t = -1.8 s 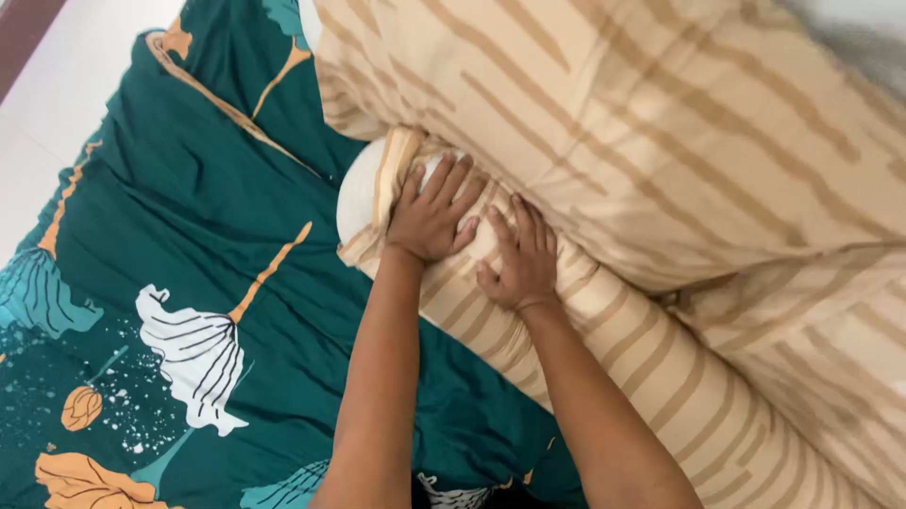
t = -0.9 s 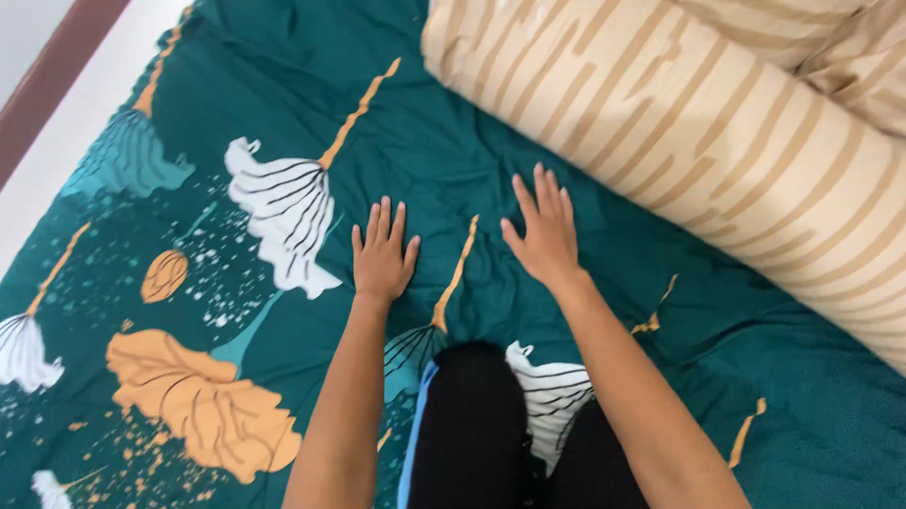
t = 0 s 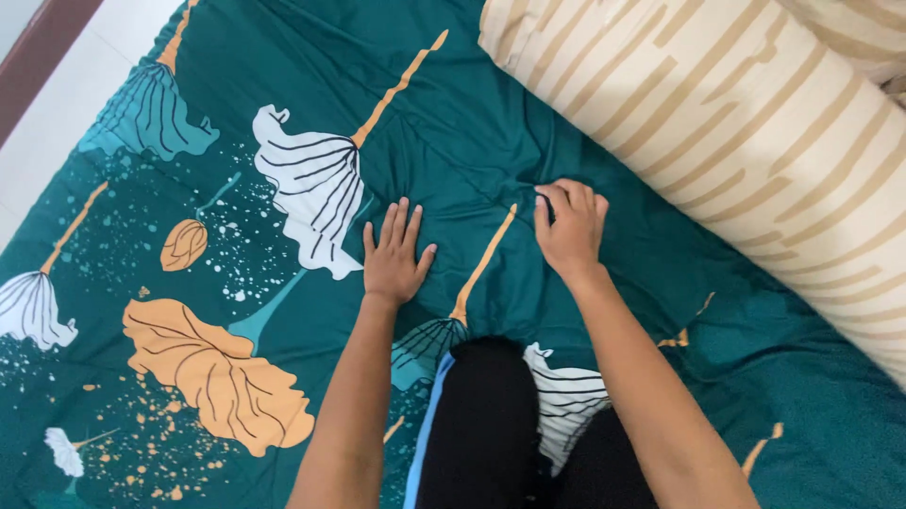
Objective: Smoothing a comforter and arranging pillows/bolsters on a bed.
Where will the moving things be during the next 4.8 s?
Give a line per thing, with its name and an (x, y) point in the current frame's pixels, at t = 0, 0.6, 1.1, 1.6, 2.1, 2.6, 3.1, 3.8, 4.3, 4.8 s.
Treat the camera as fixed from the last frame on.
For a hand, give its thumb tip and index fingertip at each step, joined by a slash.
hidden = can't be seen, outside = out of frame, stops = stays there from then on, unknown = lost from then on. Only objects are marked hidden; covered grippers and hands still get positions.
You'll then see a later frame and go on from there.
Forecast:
dark green floral comforter: (340, 297) (320, 224) stops
left hand: (432, 247)/(417, 207) (610, 48)/outside (603, 29)/outside (621, 19)/outside (619, 28)/outside (621, 22)/outside (617, 29)/outside (619, 26)/outside (615, 31)/outside (611, 45)/outside
right hand: (537, 203)/(538, 191) (635, 56)/outside (651, 63)/outside (658, 38)/outside (664, 36)/outside (667, 34)/outside (649, 61)/outside (647, 53)/outside (640, 59)/outside (656, 53)/outside

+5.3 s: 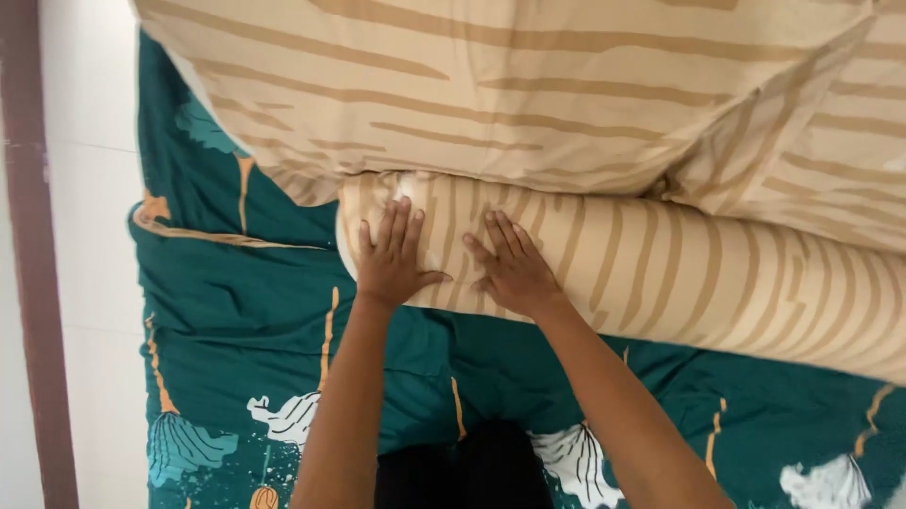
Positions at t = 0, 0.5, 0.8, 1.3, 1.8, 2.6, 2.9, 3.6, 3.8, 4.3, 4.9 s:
left hand: (452, 277)/(415, 211) (452, 283)/(417, 213) (449, 280)/(417, 209) (420, 295)/(389, 237) (215, 324)/(180, 298) (240, 268)/(229, 240) (242, 270)/(232, 241) (233, 268)/(220, 238) (232, 270)/(220, 239) (235, 272)/(221, 242) (242, 272)/(231, 242)
right hand: (477, 285)/(468, 238) (474, 289)/(469, 243) (471, 286)/(465, 242) (446, 295)/(452, 252) (267, 288)/(260, 257) (291, 261)/(291, 232) stops

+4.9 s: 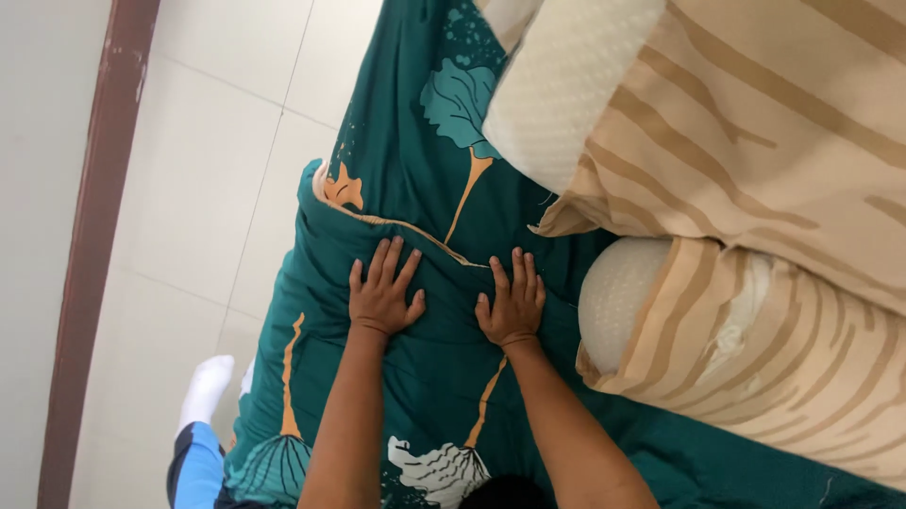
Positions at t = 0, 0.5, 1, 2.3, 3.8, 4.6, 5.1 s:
dark green floral comforter: (467, 410) (467, 410) (467, 410) (424, 464) (413, 477) (344, 428) (326, 376)
left hand: (421, 291)/(418, 251) (421, 286)/(417, 250) (416, 289)/(412, 251) (390, 280)/(406, 252) (386, 281)/(404, 254) (311, 203)/(316, 192) (311, 178)/(312, 168)
right hand: (484, 292)/(495, 258) (482, 292)/(493, 260) (474, 300)/(504, 270) (396, 333)/(442, 326) (393, 336)/(441, 329) (386, 241)/(392, 229) (383, 228)/(390, 210)

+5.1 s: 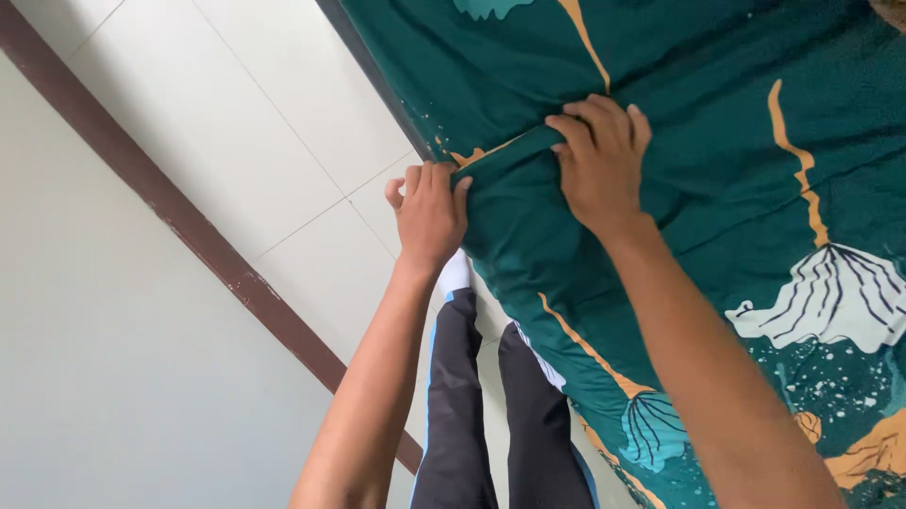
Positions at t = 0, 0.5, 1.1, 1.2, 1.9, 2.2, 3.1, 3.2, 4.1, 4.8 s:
dark green floral comforter: (708, 297) (711, 274) (701, 279) (707, 291) (740, 341) (740, 347) (761, 438) (769, 473) outside outside
left hand: (461, 181)/(452, 173) (456, 177)/(453, 166) (502, 232)/(471, 211) (514, 242)/(481, 225) (500, 284)/(479, 268) (531, 305)/(511, 297) (542, 338)/(537, 336) (541, 352)/(537, 350) (599, 426)/(599, 424) (632, 446)/(601, 434)
right hand: (559, 146)/(551, 121) (608, 114)/(589, 97) (571, 211)/(572, 182) (566, 219)/(570, 192) (547, 263)/(550, 243) (565, 284)/(561, 271) (563, 332)/(565, 331) (558, 349)/(562, 347) (633, 410)/(633, 412) (646, 421)/(647, 408)

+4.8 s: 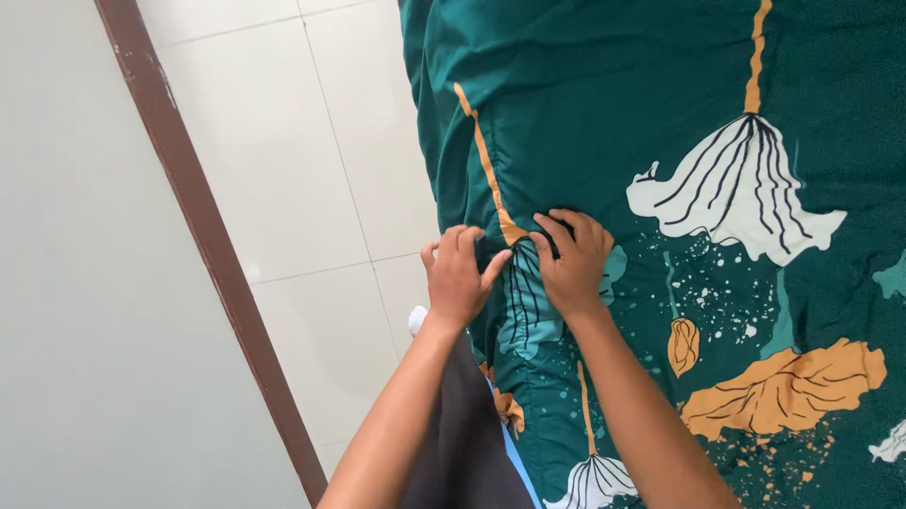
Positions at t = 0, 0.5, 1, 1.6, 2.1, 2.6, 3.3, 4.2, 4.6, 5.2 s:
dark green floral comforter: (679, 254) (670, 308) (660, 364) (659, 404) (672, 368) (662, 332) stops
left hand: (507, 254)/(479, 233) (517, 316)/(500, 315) (467, 326)/(463, 334) (537, 367)/(524, 371) (498, 361)/(489, 352) (578, 341)/(566, 307) (575, 336)/(562, 306) (574, 339)/(560, 307) (574, 347)/(561, 315) (572, 347)/(563, 317)
right hand: (530, 236)/(535, 217) (525, 307)/(543, 284) (533, 384)/(542, 367) (546, 389)/(552, 370) (584, 374)/(592, 353) (612, 336)/(624, 302) (610, 332)/(622, 299) (608, 333)/(623, 301) (608, 342)/(622, 307) (609, 345)/(626, 312)

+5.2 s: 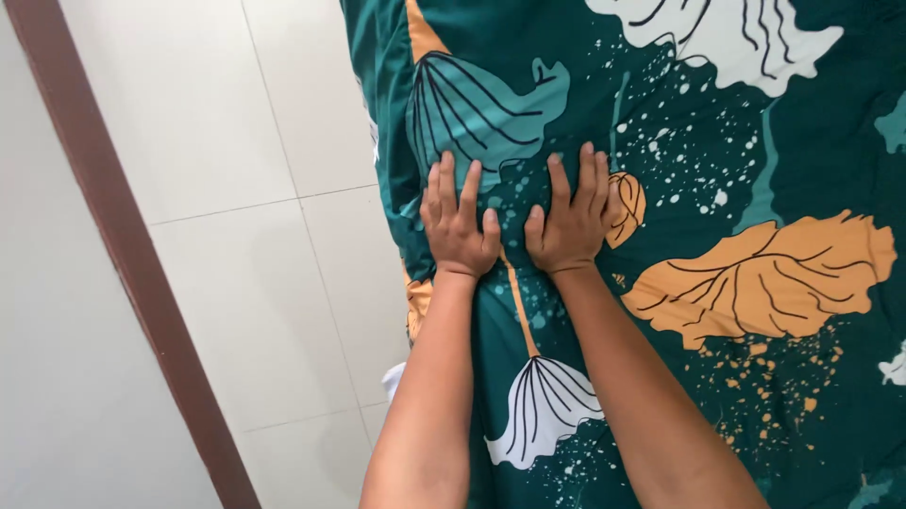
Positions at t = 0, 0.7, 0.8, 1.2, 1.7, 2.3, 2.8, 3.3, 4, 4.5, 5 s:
dark green floral comforter: (651, 247) (651, 247) (651, 247) (655, 342) (653, 363) (654, 387) (657, 425) (649, 478) (652, 491) (658, 471) (658, 471)
left hand: (491, 205)/(476, 161) (484, 212)/(465, 160) (489, 230)/(462, 173) (462, 388)/(436, 356) (436, 371)/(433, 380) (458, 409)/(455, 409) (484, 477)/(473, 470) (474, 487)/(469, 487) (487, 504)/(482, 502) (545, 494)/(518, 464) (543, 480)/(515, 448)
right hand: (538, 200)/(558, 152) (532, 200)/(552, 152) (534, 205)/(553, 155) (495, 338)/(512, 296) (491, 405)/(493, 373) (512, 448)/(499, 428) outside/(520, 487) outside outside/(547, 496) (561, 488)/(576, 454) (561, 474)/(574, 443)

